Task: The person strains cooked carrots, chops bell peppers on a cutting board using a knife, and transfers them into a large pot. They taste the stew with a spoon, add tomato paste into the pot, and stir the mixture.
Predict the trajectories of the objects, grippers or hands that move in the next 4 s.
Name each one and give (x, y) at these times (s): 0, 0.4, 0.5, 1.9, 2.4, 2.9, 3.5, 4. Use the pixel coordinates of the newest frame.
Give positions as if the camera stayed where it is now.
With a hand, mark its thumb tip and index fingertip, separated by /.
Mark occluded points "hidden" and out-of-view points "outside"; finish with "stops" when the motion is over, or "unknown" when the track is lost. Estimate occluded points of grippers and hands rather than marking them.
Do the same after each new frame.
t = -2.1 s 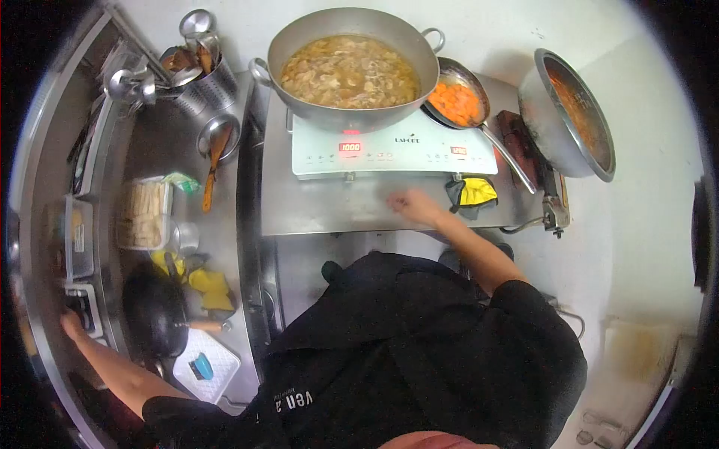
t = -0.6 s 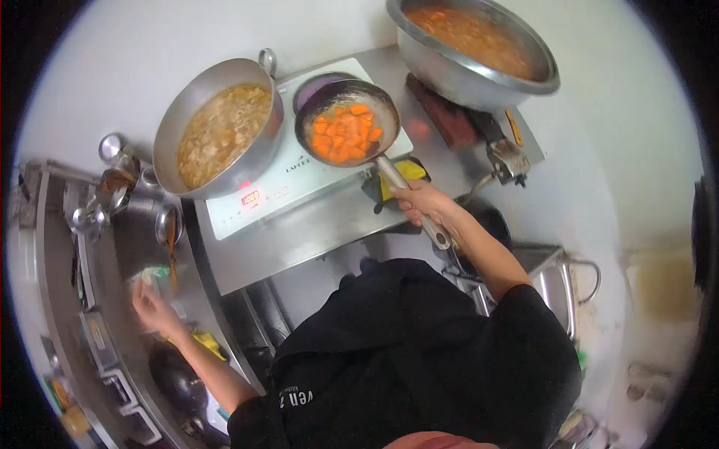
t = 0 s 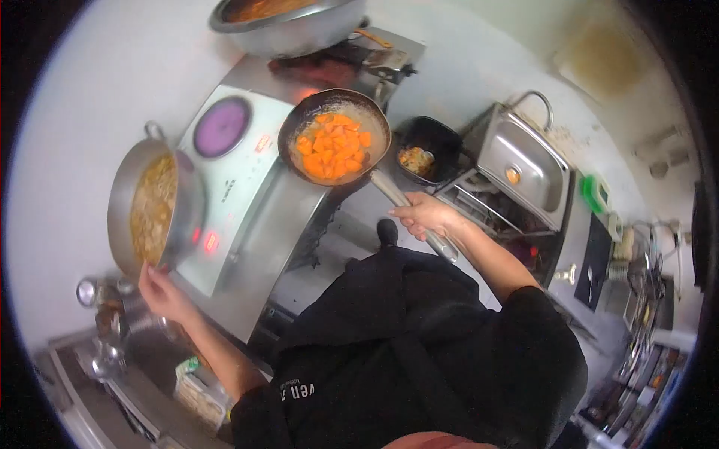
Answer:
frying pan with steel handle: (335, 138) (465, 144) (506, 152) (618, 320) (613, 356) (629, 360) (630, 379) (625, 397)
cooked carrot chunks: (334, 146) (458, 150) (498, 155) (614, 318) (609, 353) (625, 358) (627, 379) (623, 397)
left hand: (151, 270)/(147, 263) (214, 197)/(211, 184) (248, 164)/(247, 153) (553, 171)/(554, 166) (598, 221)/(599, 220) (609, 222)/(610, 221) (612, 287)/(614, 286) (620, 329)/(621, 329)
right hand: (391, 213)/(400, 212) (462, 230)/(464, 228) (486, 235)/(486, 234) (571, 327)/(568, 331) (574, 343)/(571, 347) (596, 352)/(593, 356) (606, 376)/(603, 380) (605, 394)/(602, 397)

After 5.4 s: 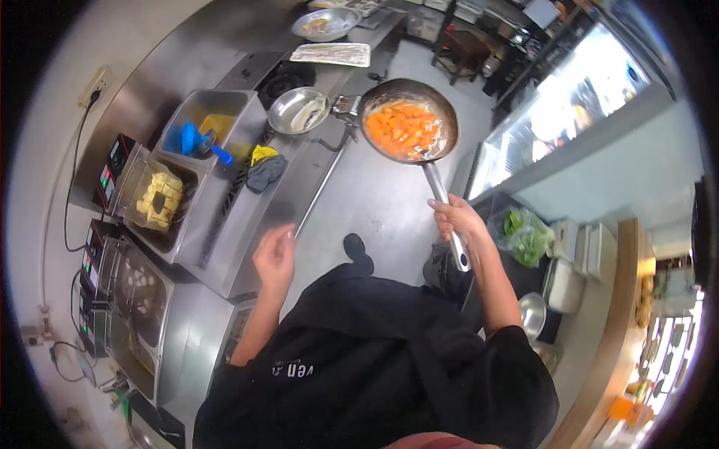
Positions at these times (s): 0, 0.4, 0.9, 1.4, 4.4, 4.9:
frying pan with steel handle: (408, 121) (394, 65) (383, 47) (346, 38) hidden hidden
cooked carrot chunks: (403, 128) (390, 71) (382, 52) (349, 44) hidden hidden
left hand: (288, 234)/(289, 227) (329, 110)/(327, 104) (347, 56)/(345, 49) (321, 150)/(298, 147) unknown
right hand: (431, 202)/(440, 205) (429, 125)/(438, 128) (428, 89)/(435, 92) (414, 67)/(419, 66) unknown

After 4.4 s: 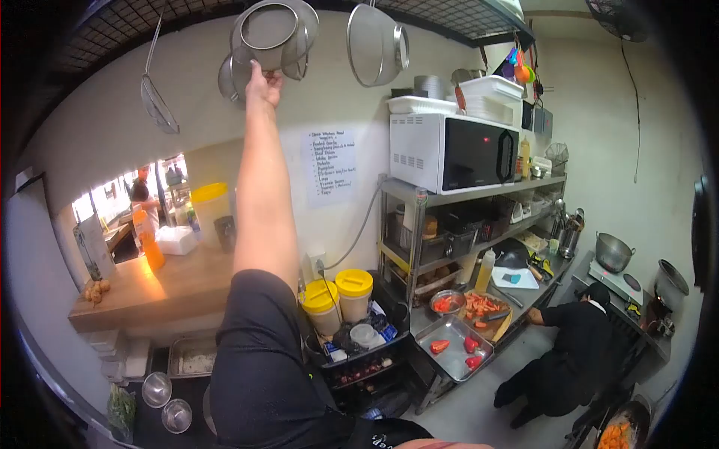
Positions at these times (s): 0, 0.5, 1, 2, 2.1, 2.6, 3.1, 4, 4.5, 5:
round mesh strainer: hidden hidden (257, 7) (567, 306) (574, 337) (609, 417) outside (639, 418) (647, 400) (643, 407)

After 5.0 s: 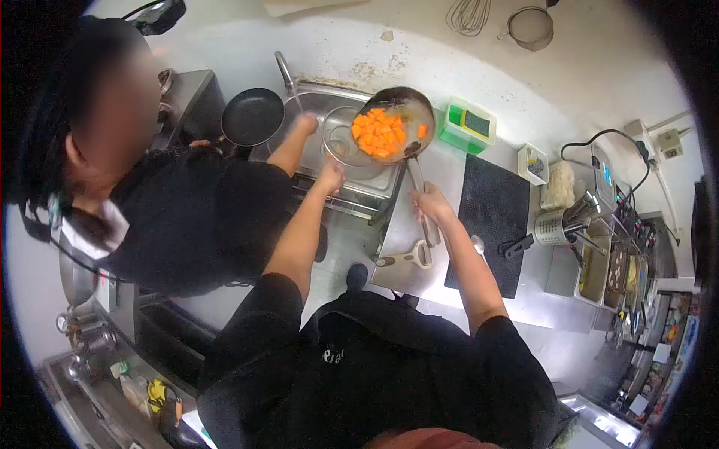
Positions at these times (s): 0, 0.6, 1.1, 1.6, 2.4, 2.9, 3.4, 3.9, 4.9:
frying pan with steel handle: (394, 125) (380, 107) (378, 104) (406, 118) (442, 177) (442, 179) (441, 193) (441, 241) hidden
cooked carrot chunks: (379, 132) (360, 135) (353, 145) (367, 128) (445, 177) (442, 178) (442, 192) (441, 237) hidden
round mesh strainer: (353, 141) (353, 139) (349, 144) (361, 132) (438, 180) (441, 182) (444, 194) (443, 241) hidden
left hand: (341, 170)/(342, 167) (347, 165)/(348, 167) (345, 170)/(345, 174) (359, 169)/(358, 173) (419, 216)/(414, 218) (444, 225)/(440, 215) (418, 292)/(403, 272) (338, 356)/(315, 348) outside
right hand: (408, 191)/(415, 193) (408, 177)/(415, 171) (418, 174)/(422, 166) (422, 189)/(430, 187) (436, 261)/(439, 262) (445, 251)/(445, 254) (478, 244)/(491, 247) (385, 273)/(382, 245) outside

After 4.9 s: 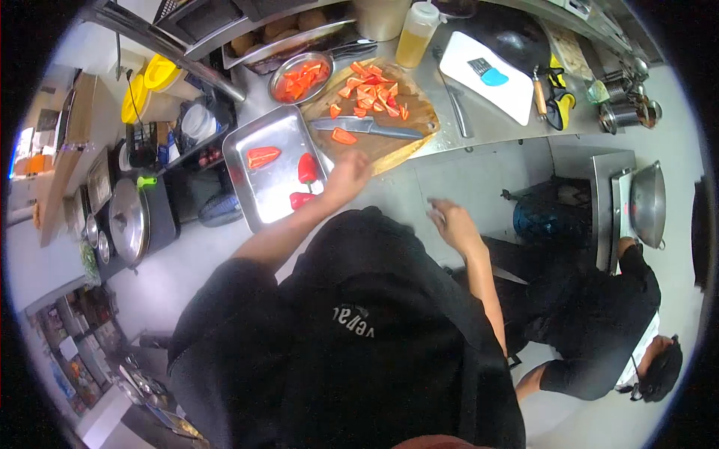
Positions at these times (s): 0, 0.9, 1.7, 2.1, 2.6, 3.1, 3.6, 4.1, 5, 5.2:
kitchen knife: (362, 127) (365, 127) (371, 130) (372, 138) (375, 140) (365, 137) (413, 110) (427, 116) (432, 105) (429, 105)
small red bell pepper slice: (344, 136) (344, 136) (344, 130) (342, 133) (346, 133) (347, 136) (347, 117) hidden hidden hidden
left hand: (371, 173)/(365, 163) (358, 155)/(352, 155) (335, 130)/(326, 130) (339, 130)/(332, 130) (339, 129)/(335, 130) (340, 133)/(336, 135) (357, 125)/(353, 117) (303, 66)/(298, 62) (366, 86)/(368, 79) (369, 82)/(372, 76)
right hand: (433, 212)/(433, 199) (403, 137)/(394, 118) (404, 142)/(407, 139) (402, 151)/(407, 148) (406, 154)/(408, 148) (392, 146)/(399, 145) (440, 124)/(446, 126) (447, 130)/(455, 134) (453, 119)/(459, 125) (450, 119)/(456, 126)

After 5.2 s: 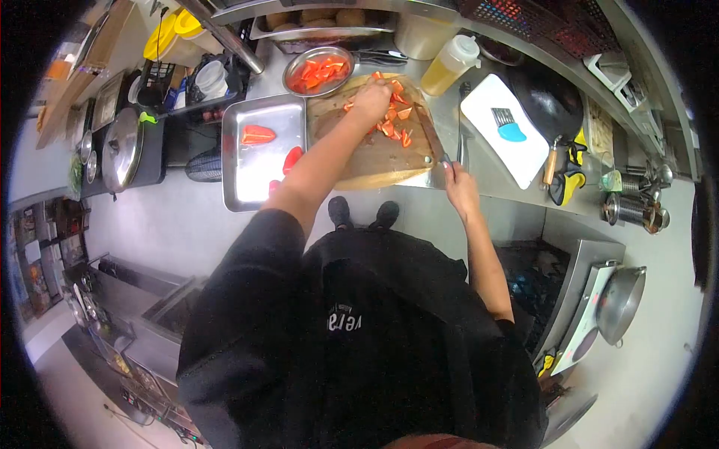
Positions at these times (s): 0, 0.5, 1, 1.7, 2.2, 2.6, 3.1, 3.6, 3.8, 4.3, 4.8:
kitchen knife: (435, 139) (433, 136) (440, 158) (431, 149) (430, 167) (393, 163) (391, 165) (379, 155) (388, 145) (378, 149) (375, 159)
red bell pepper half, cut open: (257, 135) (257, 135) (257, 135) (257, 135) (257, 135) (257, 135) (257, 135) (262, 138) (260, 130) (353, 144) (355, 148)
left hand: (383, 98)/(389, 92) (385, 109)/(380, 107) (356, 101)/(352, 95) (390, 124)/(388, 113) (362, 165)/(359, 146) (349, 175)/(335, 150) (275, 171)/(269, 157) (251, 134)/(251, 130) (252, 133)/(251, 127) (345, 145)/(345, 136) (347, 147)/(346, 134)
right hand: (447, 165)/(451, 172) (444, 155)/(447, 162) (453, 180)/(456, 187) (445, 176)/(443, 186) (446, 197)/(446, 204) (416, 189)/(425, 195) (414, 187)/(421, 188) (395, 173)/(405, 174) (403, 167)/(413, 171) (395, 177)/(405, 177) (395, 186)/(404, 188)

